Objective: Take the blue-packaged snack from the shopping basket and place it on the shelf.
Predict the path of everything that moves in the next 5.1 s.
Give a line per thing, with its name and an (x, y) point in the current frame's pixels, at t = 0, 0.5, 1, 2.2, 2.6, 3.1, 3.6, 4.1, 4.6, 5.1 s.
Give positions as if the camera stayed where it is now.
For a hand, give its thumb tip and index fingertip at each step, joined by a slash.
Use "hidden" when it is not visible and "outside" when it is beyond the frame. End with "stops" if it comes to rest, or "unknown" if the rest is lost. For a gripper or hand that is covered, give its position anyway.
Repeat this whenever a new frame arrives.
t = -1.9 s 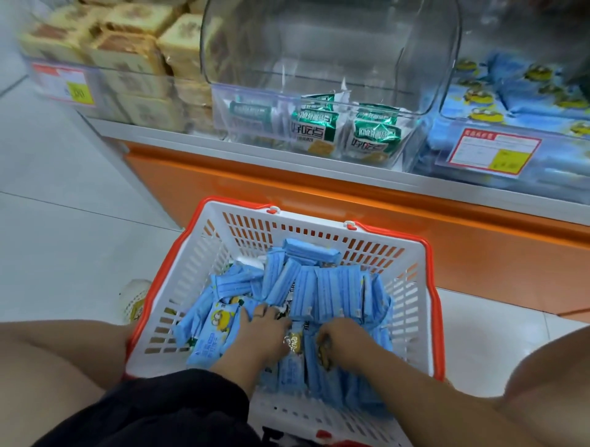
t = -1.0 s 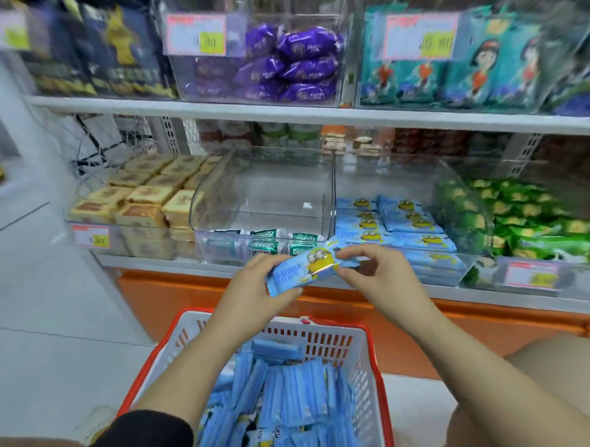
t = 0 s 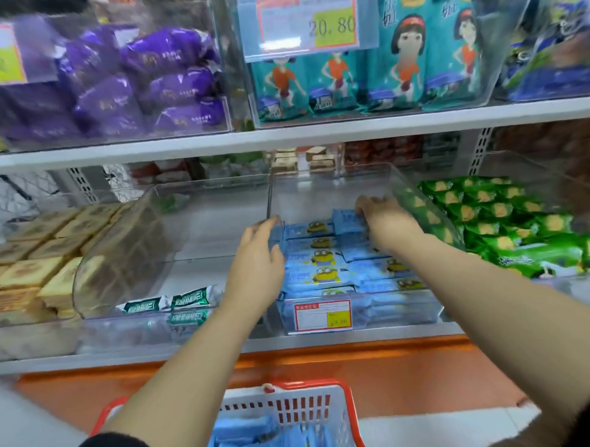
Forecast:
blue Minion snack packet: outside outside outside outside outside outside (194, 430) (272, 326) (311, 216) (301, 227)
left hand: (272, 246)/(275, 216) (273, 245)/(275, 216) (276, 246)/(276, 217) outside outside outside outside/(200, 405) (270, 341)/(263, 301) (275, 259)/(275, 229) (279, 257)/(277, 226)
right hand: (375, 238)/(365, 214) (366, 248)/(352, 234) (353, 253)/(344, 236) outside outside outside (244, 425)/(235, 402) (296, 336)/(294, 317) (321, 235)/(326, 218) (319, 240)/(311, 227)

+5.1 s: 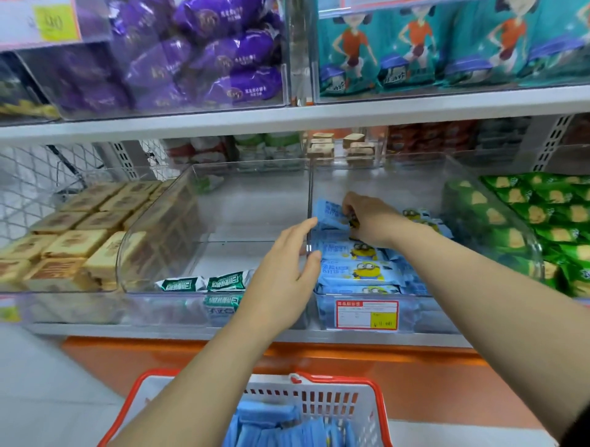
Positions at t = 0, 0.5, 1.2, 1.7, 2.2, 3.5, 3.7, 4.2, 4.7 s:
blue Minion snack packet: (338, 218) (331, 228) (347, 224) stops
blue Minion snack packet: hidden hidden hidden hidden hidden (304, 373) (324, 311) (380, 202) (400, 209)
left hand: (318, 249)/(318, 215) (316, 251)/(314, 215) (317, 253)/(312, 216) outside/(259, 426) outside (280, 370)/(286, 355) (313, 312)/(316, 306) (358, 213)/(355, 197) (339, 218)/(344, 198)
right hand: (356, 232)/(348, 218) (351, 242)/(326, 228) (374, 261)/(359, 254) (321, 421)/(308, 427) outside (304, 379)/(301, 380) (333, 328)/(323, 274) (389, 223)/(378, 181) (418, 209)/(396, 191)

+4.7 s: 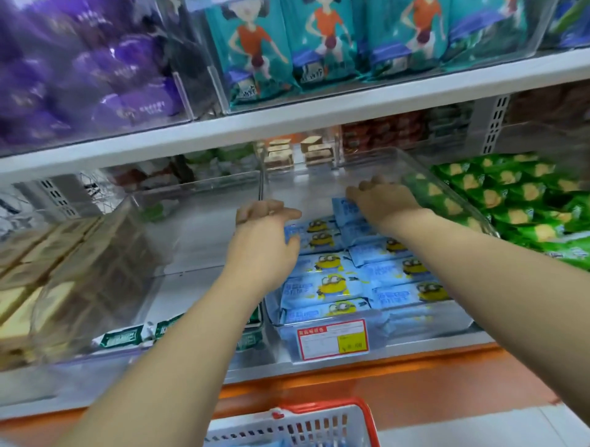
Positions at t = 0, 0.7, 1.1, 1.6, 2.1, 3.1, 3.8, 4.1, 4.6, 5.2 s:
blue Minion snack packet: hidden hidden hidden hidden outside outside (229, 394) (304, 247) (305, 199) (304, 219)
left hand: (294, 230)/(297, 208) (291, 231)/(295, 209) (296, 239)/(306, 221) outside outside outside (208, 423)/(220, 419) (222, 282)/(229, 268) (277, 256)/(281, 233) (274, 257)/(278, 236)
right hand: (377, 206)/(353, 191) (358, 234)/(348, 224) (323, 226)/(327, 230) outside outside outside outside/(209, 387) (311, 284)/(297, 229) (309, 215)/(306, 194) (307, 228)/(294, 212)

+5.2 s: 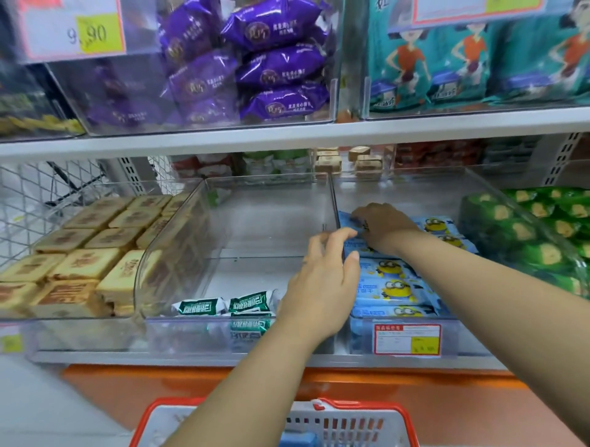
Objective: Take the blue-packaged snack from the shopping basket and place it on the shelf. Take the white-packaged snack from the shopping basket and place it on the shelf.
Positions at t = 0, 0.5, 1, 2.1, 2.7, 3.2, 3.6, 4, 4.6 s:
blue Minion snack packet: (360, 224) (359, 230) (355, 229) (367, 243) stops
white and green snack packet: outside outside outside outside outside outside outside (161, 337) (206, 297)
left hand: (355, 255)/(356, 235) (353, 254)/(356, 235) (348, 252)/(350, 232) outside outside outside outside/(212, 418) (160, 379)/(153, 307) (174, 372)/(173, 304)
right hand: (364, 233)/(352, 216) (355, 239)/(348, 228) (355, 244)/(348, 227) outside outside outside outside/(237, 408) (208, 329)/(205, 294) (220, 289)/(231, 286)

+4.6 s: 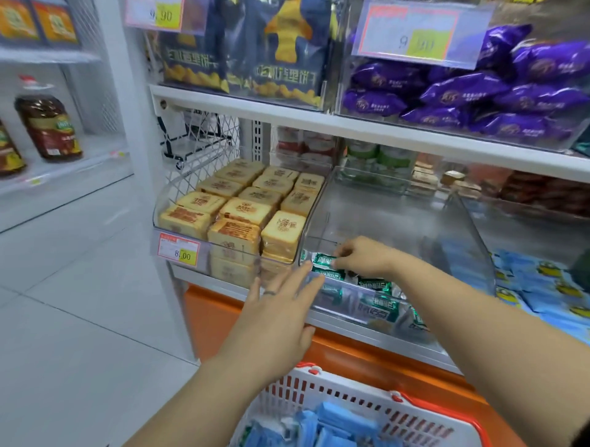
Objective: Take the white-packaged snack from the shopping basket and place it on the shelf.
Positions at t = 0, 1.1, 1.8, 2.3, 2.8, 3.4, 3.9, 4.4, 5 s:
white and green snack packet: hidden hidden hidden outside outside outside (388, 426) (416, 294) (368, 269)
left hand: (316, 320)/(325, 265) (318, 320)/(324, 265) (319, 316)/(324, 283) outside outside outside (378, 438)/(361, 402) (362, 345)/(353, 267) (331, 341)/(337, 284)
right hand: (332, 265)/(337, 266) (327, 265)/(328, 257) (367, 288)/(359, 281) outside outside outside (412, 432)/(418, 387) (406, 305)/(409, 278) (378, 275)/(386, 275)

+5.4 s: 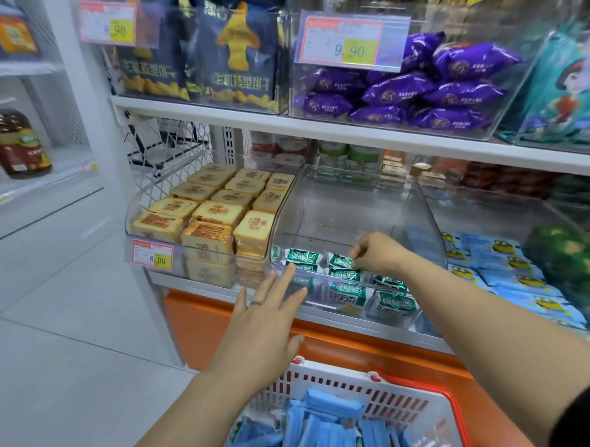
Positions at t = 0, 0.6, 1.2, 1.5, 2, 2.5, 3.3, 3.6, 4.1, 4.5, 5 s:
white and green snack packet: (301, 259) (301, 259) (301, 259) (312, 256) (309, 259) (309, 260) hidden hidden hidden hidden (296, 246)
left hand: (306, 329)/(308, 278) (346, 255)/(352, 234) (339, 266)/(342, 263) (306, 250)/(325, 245) (297, 254)/(304, 254) (286, 249)/(302, 251) (331, 264)/(337, 259) (331, 263)/(336, 259) (335, 262)/(340, 255) (342, 239)/(352, 229) outside
right hand: (355, 269)/(355, 267) (361, 258)/(356, 266) (367, 267)/(354, 255) (355, 267)/(361, 273) (357, 274)/(359, 272) (351, 268)/(345, 267) (385, 282)/(373, 274) (386, 275)/(369, 267) (387, 278)/(368, 266) (369, 237)/(358, 225) outside

